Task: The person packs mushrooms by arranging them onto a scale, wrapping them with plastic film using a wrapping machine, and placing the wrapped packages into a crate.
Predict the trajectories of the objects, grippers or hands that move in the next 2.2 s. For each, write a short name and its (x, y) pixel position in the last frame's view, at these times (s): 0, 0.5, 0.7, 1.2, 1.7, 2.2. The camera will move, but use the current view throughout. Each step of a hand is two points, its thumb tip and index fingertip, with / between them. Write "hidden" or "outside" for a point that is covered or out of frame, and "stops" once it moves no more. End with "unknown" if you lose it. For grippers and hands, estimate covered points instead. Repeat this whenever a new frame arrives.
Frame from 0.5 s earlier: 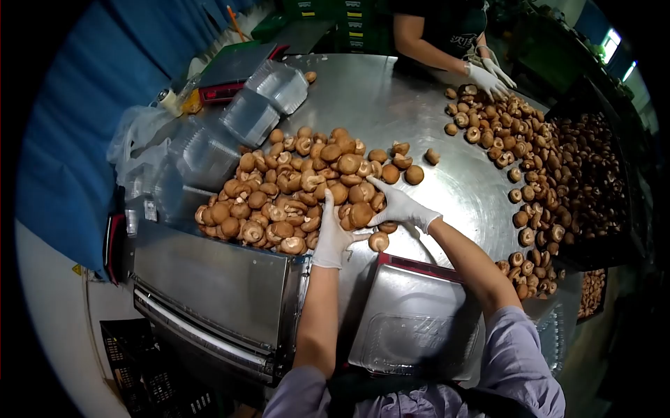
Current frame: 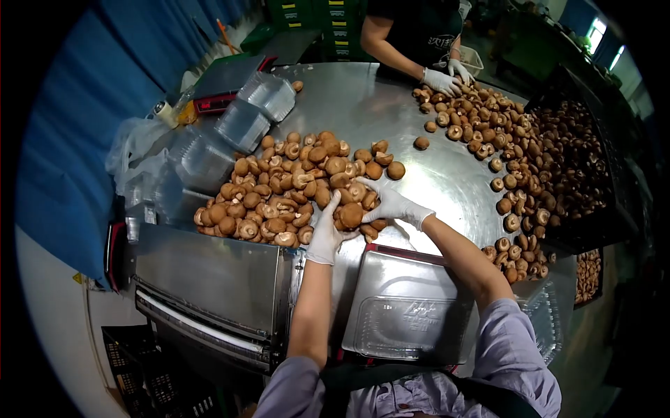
handful of brown mushrooms: (354, 208) (371, 214) (375, 212) (391, 203) (424, 317) (430, 336)
left hand: (337, 194)/(343, 197) (357, 199)/(363, 197) (363, 194)/(368, 192) (382, 197)/(382, 184) (419, 337)/(421, 304) (409, 354)/(422, 337)
right hand: (363, 222)/(357, 180) (374, 223)/(374, 190) (377, 218)/(376, 187) (398, 226)/(402, 176) (433, 332)/(448, 294) (438, 350)/(452, 320)

